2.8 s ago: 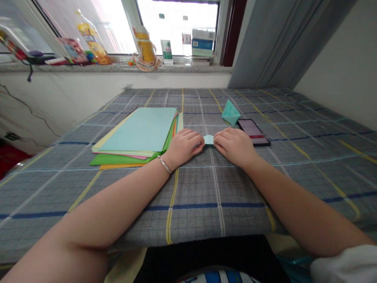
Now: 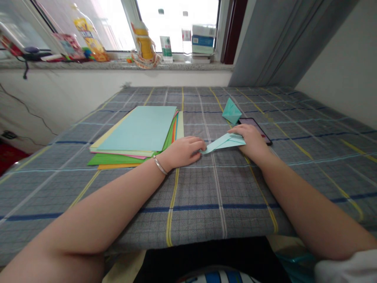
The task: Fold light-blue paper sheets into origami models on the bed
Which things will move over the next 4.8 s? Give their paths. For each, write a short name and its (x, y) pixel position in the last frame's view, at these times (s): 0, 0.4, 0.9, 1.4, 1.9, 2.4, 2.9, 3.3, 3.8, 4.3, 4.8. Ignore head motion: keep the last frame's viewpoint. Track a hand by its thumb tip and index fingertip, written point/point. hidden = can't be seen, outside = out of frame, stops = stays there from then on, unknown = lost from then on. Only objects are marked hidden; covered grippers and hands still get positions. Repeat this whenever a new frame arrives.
light-blue folded paper sheet: (224, 141) (220, 146) (216, 150) (215, 142) (219, 140) (222, 140) (223, 138) (224, 138) (224, 138) (223, 140) (220, 141)
left hand: (198, 153)/(204, 152) (205, 158)/(205, 152) (199, 149)/(199, 147) (196, 149)/(199, 144) (199, 151)/(200, 148) (203, 154)/(200, 151) (202, 155)/(200, 152) (199, 156)/(206, 145) (200, 159)/(202, 162) (197, 160)/(198, 163) (196, 159)/(195, 163)
right hand: (233, 140)/(228, 134) (228, 154)/(228, 143) (222, 156)/(220, 147) (213, 160)/(208, 157) (205, 159)/(208, 160) (208, 154)/(212, 157) (210, 154)/(207, 156) (212, 156)/(205, 160) (213, 156)/(206, 160) (220, 157)/(210, 161) (220, 157)/(215, 161)

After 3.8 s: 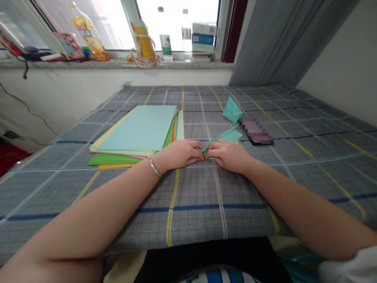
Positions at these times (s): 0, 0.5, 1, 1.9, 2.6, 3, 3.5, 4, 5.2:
light-blue folded paper sheet: (225, 138) (224, 139) (221, 141) (223, 139) (226, 138) (222, 146) (221, 149) (221, 148) (212, 134)
left hand: (200, 159)/(203, 162) (197, 160)/(199, 162) (197, 159)/(195, 163) (200, 155)/(209, 143) (204, 154)/(208, 150) (204, 158)/(210, 154) (208, 159)/(212, 151) (207, 159)/(212, 153) (203, 148)/(207, 150)
right hand: (214, 156)/(207, 160) (220, 156)/(211, 161) (220, 157)/(215, 160) (216, 159)/(209, 156) (215, 158)/(209, 155) (226, 147)/(226, 150) (227, 146)/(218, 140) (227, 147)/(221, 144) (219, 147)/(217, 144)

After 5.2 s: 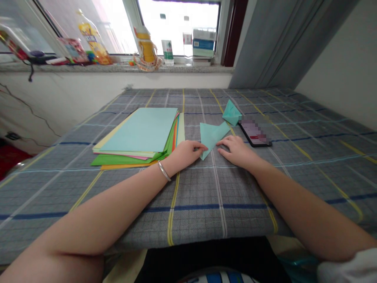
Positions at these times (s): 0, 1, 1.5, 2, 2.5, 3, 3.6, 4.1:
light-blue folded paper sheet: (212, 135) (204, 141) stops
left hand: (203, 150)/(207, 151) (213, 163)/(223, 154) (212, 161)/(220, 151) (215, 168)/(221, 158) (214, 166)/(214, 161) (213, 165)/(219, 156) (211, 164)/(217, 157) (212, 165)/(221, 159)
right hand: (219, 149)/(217, 145) (218, 147)/(214, 140) (219, 150)/(215, 147) (224, 154)/(221, 149) (228, 155)/(228, 153) (225, 163)/(223, 158) (220, 156)/(228, 157) (223, 156)/(228, 156)

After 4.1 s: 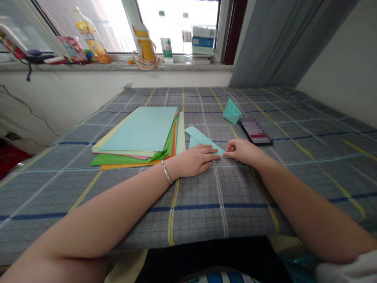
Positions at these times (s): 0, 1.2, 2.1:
left hand: (212, 164)/(221, 158) (213, 164)/(222, 160) (212, 161)/(212, 161)
right hand: (223, 155)/(228, 155) (231, 157)/(225, 160) (238, 158)/(234, 160)

